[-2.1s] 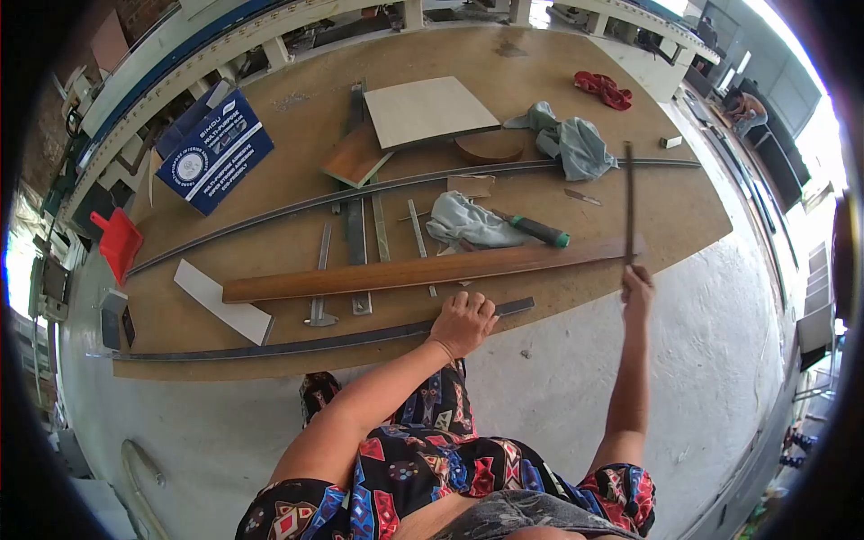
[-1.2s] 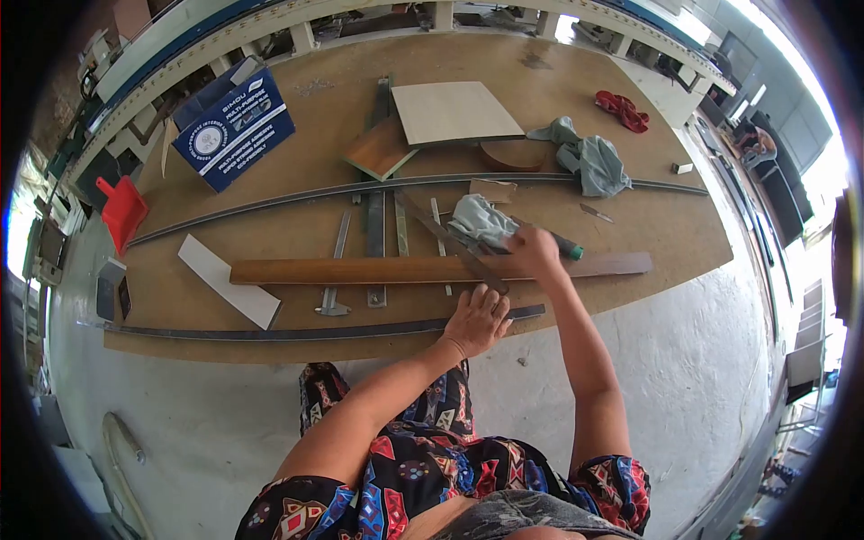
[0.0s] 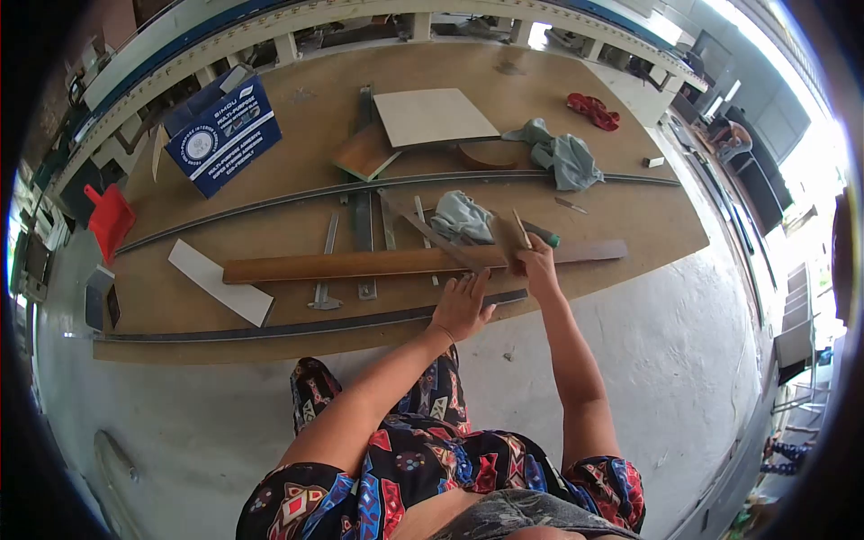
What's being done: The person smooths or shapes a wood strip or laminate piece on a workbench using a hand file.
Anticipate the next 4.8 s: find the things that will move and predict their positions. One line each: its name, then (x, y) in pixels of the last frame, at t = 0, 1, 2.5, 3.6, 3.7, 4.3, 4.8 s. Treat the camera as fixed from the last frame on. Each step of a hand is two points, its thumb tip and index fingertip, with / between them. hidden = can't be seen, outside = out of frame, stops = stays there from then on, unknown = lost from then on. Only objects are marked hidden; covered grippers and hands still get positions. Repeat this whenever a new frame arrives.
long thin metal file blade: (432, 235) (413, 276) (317, 281) (271, 312) (266, 310) (263, 336) (266, 328)
small flat wood piece: (512, 236) (463, 323) (372, 365) (320, 397) (322, 395) (328, 384) (329, 379)
left hand: (491, 308)/(486, 269) (471, 380)/(475, 341) (338, 326)/(354, 333) (303, 371)/(312, 365) (305, 368)/(314, 364) (321, 370)/(332, 373) (320, 374)/(329, 374)
right hand: (517, 249)/(512, 233) (487, 334)/(468, 316) (380, 385)/(381, 373) (323, 390)/(330, 390) (326, 390)/(332, 389) (343, 382)/(335, 361) (338, 386)/(334, 367)

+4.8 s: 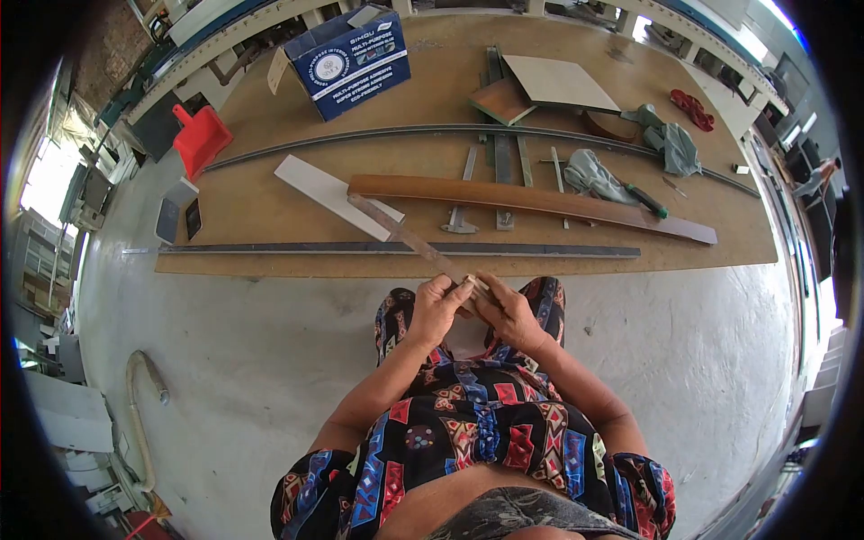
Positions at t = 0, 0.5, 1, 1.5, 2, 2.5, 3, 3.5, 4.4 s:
long thin metal file blade: (405, 236) (429, 223) (434, 214) (486, 198) (528, 221) (517, 244) (517, 258) (580, 224) (660, 255)
small flat wood piece: (474, 292) (486, 292) (498, 281) (516, 291) (546, 305) (539, 322) (529, 330) (581, 304) (638, 316)
long dark grey edge strip: (397, 248) (397, 248) (397, 248) (397, 248) (397, 248) (397, 248) (397, 248) (397, 248) (460, 240)
left hand: (468, 284)/(474, 286) (474, 287)/(475, 285) (495, 274)/(492, 281) (509, 281)/(515, 284) (523, 222)/(528, 231) (507, 205)/(517, 218) (527, 223)/(521, 244) (561, 210)/(563, 225) (602, 251)/(602, 239)
right hand: (483, 299)/(480, 280) (487, 301)/(485, 296) (504, 296)/(508, 269) (507, 303)/(513, 267) (532, 313)/(539, 273) (525, 333)/(531, 289) (516, 344)/(516, 299) (580, 304)/(573, 292) (633, 313)/(638, 301)

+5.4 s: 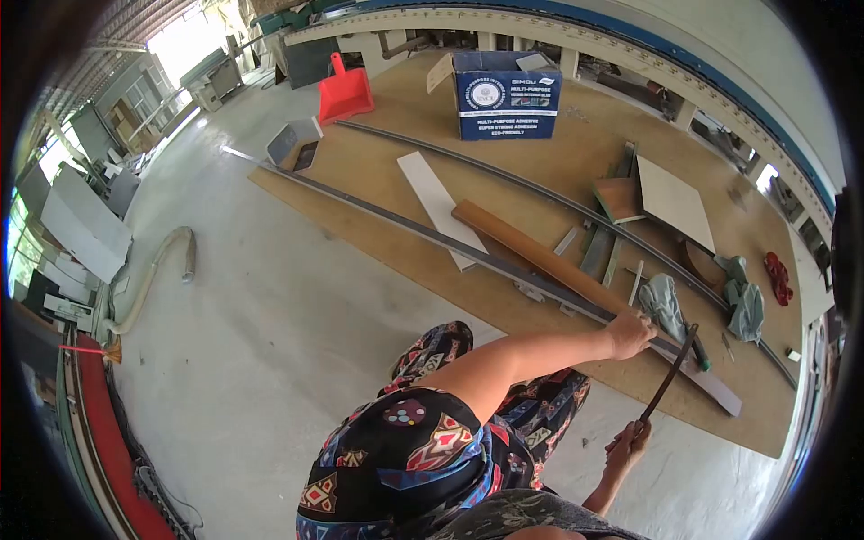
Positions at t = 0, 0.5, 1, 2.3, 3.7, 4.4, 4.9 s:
long thin metal file blade: (670, 374) (666, 369) (662, 341) (652, 355) (650, 358) (661, 334) (653, 356)
small flat wood piece: (637, 429) (640, 421) (641, 395) (633, 405) (629, 407) hidden hidden
long dark grey edge strip: (475, 254) (486, 258) (509, 264) (503, 261) (499, 259) (508, 264) (514, 264)
left hand: (645, 346)/(646, 334) (642, 342)/(642, 332) (639, 329)/(638, 315) stops
right hand: (634, 424)/(641, 415) (634, 415)/(645, 403) (632, 395)/(645, 388) (623, 407)/(630, 410) (621, 407)/(627, 412) (636, 381)/(643, 381) (625, 403)/(632, 407)

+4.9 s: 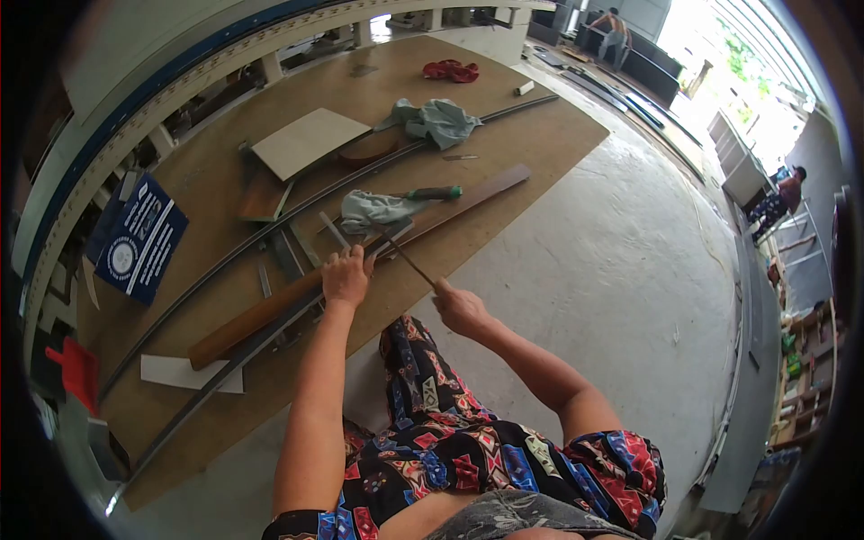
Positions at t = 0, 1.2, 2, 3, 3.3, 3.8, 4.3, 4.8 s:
long thin metal file blade: (402, 254) (384, 235) (377, 224) (405, 259) (411, 264) (393, 246) (382, 237) (407, 267)
right hand: (434, 300)/(442, 294) (412, 275)/(417, 265) (408, 269)/(413, 260) (439, 306)/(446, 299) (448, 309)/(455, 302) (422, 285)/(426, 277) (415, 286)/(421, 277) (441, 319)/(448, 313)

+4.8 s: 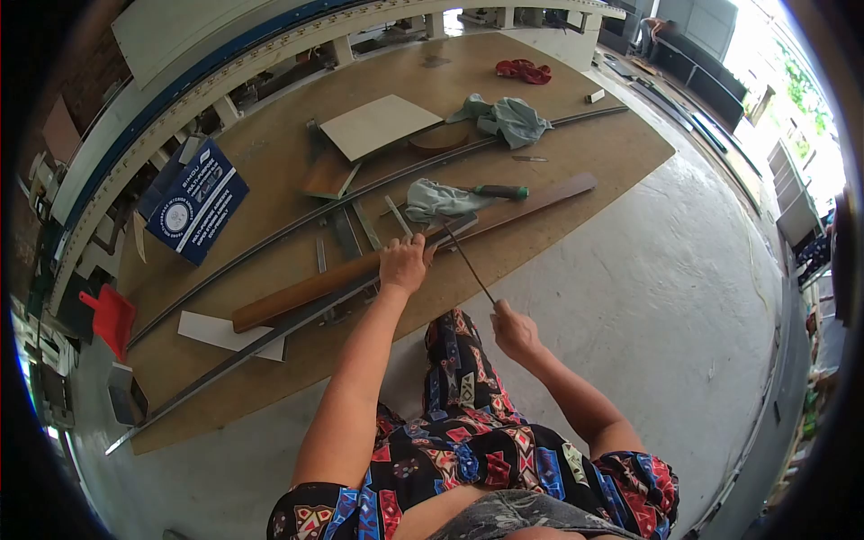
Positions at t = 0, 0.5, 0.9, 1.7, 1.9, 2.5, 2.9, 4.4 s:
long thin metal file blade: (467, 261) (439, 219) (467, 264) (468, 262) (445, 225) (464, 255) (444, 222) (440, 219)
long dark grey edge strip: (293, 324) (292, 325) (294, 324) (309, 315) (309, 314) (309, 315) (309, 314) (299, 322)
right hand: (492, 317)/(500, 312) (461, 264)/(469, 257) (491, 316)/(498, 310) (492, 313)/(498, 307) (466, 269)/(472, 262) (486, 308)/(492, 301) (466, 272)/(472, 263) (460, 261)/(467, 253)

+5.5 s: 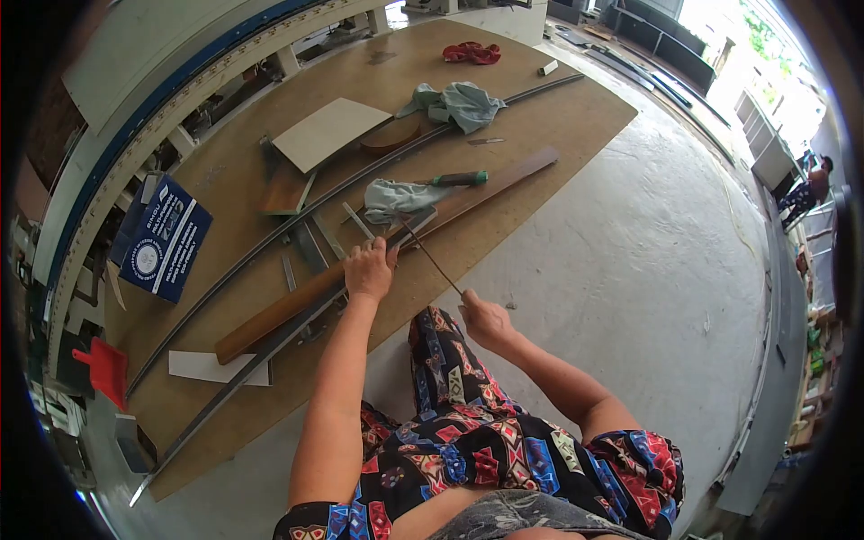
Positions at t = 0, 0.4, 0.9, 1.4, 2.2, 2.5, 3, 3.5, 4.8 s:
long thin metal file blade: (432, 259) (396, 212) (427, 251) (424, 246) (434, 260) (408, 222) (435, 265) (407, 225) (403, 221)
long dark grey edge strip: (275, 343) (272, 345) (276, 341) (278, 340) (312, 314) (306, 317) stops
right hand: (462, 310)/(468, 304) (424, 256)/(428, 247) (459, 298)/(466, 291) (453, 294)/(459, 286) (463, 313)/(464, 303) (435, 266)/(439, 258) (464, 317)/(469, 309) (434, 273)/(438, 264) (435, 268)/(436, 256)

